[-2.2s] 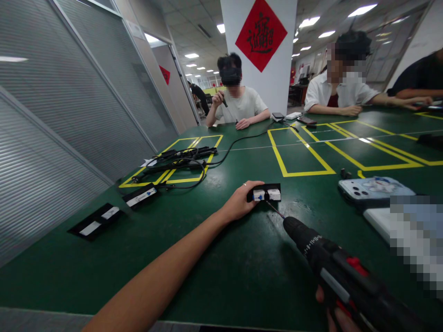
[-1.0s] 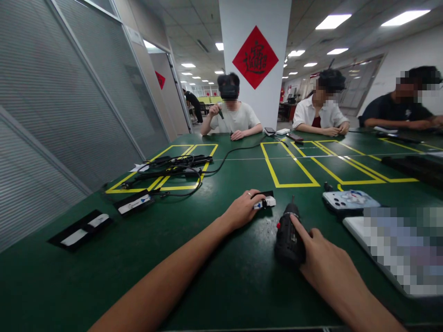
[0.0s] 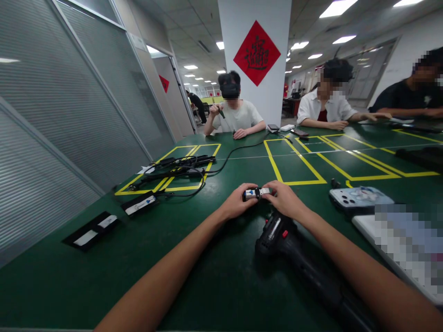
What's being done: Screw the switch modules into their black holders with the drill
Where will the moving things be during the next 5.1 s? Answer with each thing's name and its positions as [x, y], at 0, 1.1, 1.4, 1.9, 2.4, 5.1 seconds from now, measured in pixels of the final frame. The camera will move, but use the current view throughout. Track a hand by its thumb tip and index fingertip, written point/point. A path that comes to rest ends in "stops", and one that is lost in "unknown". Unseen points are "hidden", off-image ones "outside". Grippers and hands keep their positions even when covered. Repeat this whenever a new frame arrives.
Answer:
black switch holder: [255, 191] [256, 196] [256, 198] [256, 198] [258, 193] [191, 226]
white switch module with blue lever: [257, 193] [257, 194] [257, 194] [259, 193] [273, 181] [184, 217]
small black retaining clip: [258, 193] [219, 193] [215, 193] stops
left hand: [258, 201]/[259, 187] [223, 187]/[225, 185] [221, 193]/[222, 191] [257, 206]/[258, 192] [262, 201]/[258, 192] [190, 219]/[181, 221]

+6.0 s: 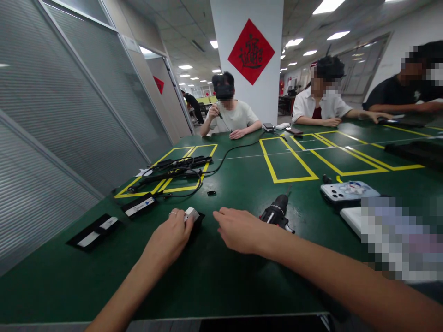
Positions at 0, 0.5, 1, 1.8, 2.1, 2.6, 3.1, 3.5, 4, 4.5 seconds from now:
black switch holder: [195, 223] [194, 221] [186, 232] [184, 233] [184, 233] [185, 232] [183, 234] [183, 233] stops
white switch module with blue lever: [190, 216] [188, 215] [183, 224] stops
small black retaining clip: [211, 194] [211, 194] [211, 197] [180, 219] [179, 218] [182, 218] stops
left hand: [193, 223]/[192, 220] [201, 220]/[187, 208] [175, 201]/[175, 203] [179, 216]/[181, 220] [178, 216]/[181, 219] [180, 217]/[184, 216] [180, 217]/[184, 217] [179, 218]/[181, 220] [181, 217]/[187, 215] [183, 217]/[184, 218]
right hand: [219, 231]/[216, 223] [218, 200]/[220, 194] [211, 196]/[213, 191] [180, 218]/[182, 220] [179, 220]/[181, 221] [181, 218]/[183, 219] [180, 221]/[182, 225] [182, 221]/[184, 224] [185, 219]/[188, 218] [186, 218]/[189, 218]

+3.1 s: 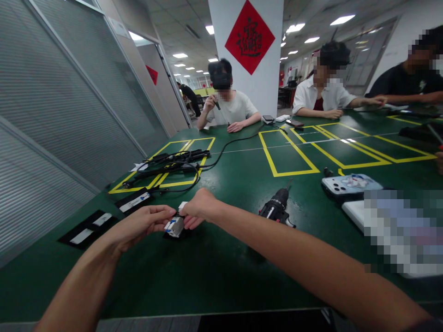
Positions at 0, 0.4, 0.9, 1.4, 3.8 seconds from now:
right hand: [176, 217]/[178, 220] [178, 217]/[180, 220] [181, 215]/[185, 214] [182, 214]/[185, 213] outside/[439, 222]

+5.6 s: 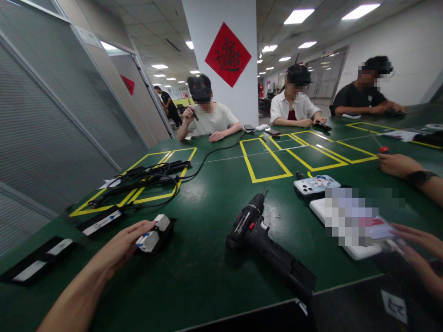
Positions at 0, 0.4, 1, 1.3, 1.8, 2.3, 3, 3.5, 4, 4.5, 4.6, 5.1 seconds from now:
black switch holder: [161, 239] [160, 239] [161, 239] [161, 239] [156, 244] [173, 226] [225, 188] [230, 190] stops
white switch module with blue lever: [154, 233] [153, 234] [154, 233] [153, 234] [150, 240] [168, 222] [229, 192] [233, 194] [233, 194] stops
small black retaining clip: [155, 228] [155, 228] [155, 228] [155, 228] [152, 234] [170, 219] hidden hidden hidden hidden hidden [231, 197]
left hand: [156, 222]/[160, 222] [154, 222]/[159, 222] [154, 221]/[159, 222] [153, 221]/[160, 223] [152, 228]/[159, 228] [173, 214]/[177, 209] [231, 194]/[235, 184] [234, 195]/[238, 185] [231, 196]/[235, 186] [231, 196]/[236, 187] [230, 196]/[236, 187] [226, 187]/[231, 181]

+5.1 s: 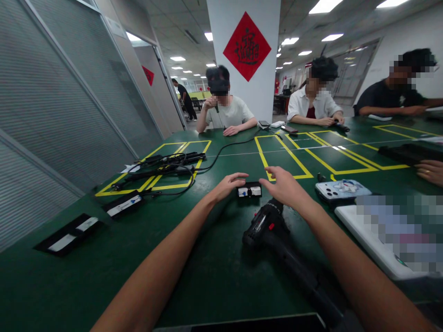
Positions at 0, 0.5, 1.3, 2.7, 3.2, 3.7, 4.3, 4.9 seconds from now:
black and red cordless drill: [272, 233] [272, 234] [362, 261] [322, 261] [316, 256] [317, 256] stops
left hand: [246, 182]/[250, 176] [249, 201]/[251, 181] [246, 198]/[251, 182] [243, 196]/[251, 182] [241, 199]/[251, 186] [243, 201]/[248, 189] stops
right hand: [261, 179]/[264, 169] [274, 254]/[279, 219] [348, 280]/[328, 261] [306, 283]/[292, 262] [302, 275]/[288, 273] [304, 278]/[290, 275] stops

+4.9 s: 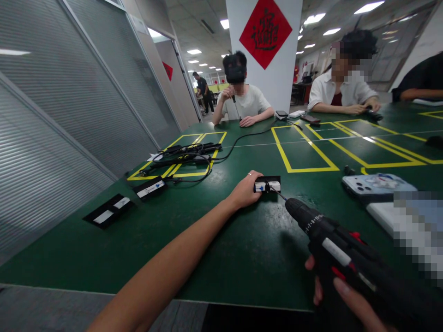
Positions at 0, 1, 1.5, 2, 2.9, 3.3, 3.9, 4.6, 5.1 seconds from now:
black and red cordless drill: [347, 254] [345, 252] [343, 250] [341, 247] [345, 244] stops
right hand: [330, 275]/[316, 267] [329, 274]/[318, 262] [330, 266]/[313, 272] [331, 264]/[311, 269] [335, 258]/[315, 260] [331, 251]/[309, 263] [335, 264]/[313, 264] [335, 261]/[314, 263] [332, 260]/[314, 263]

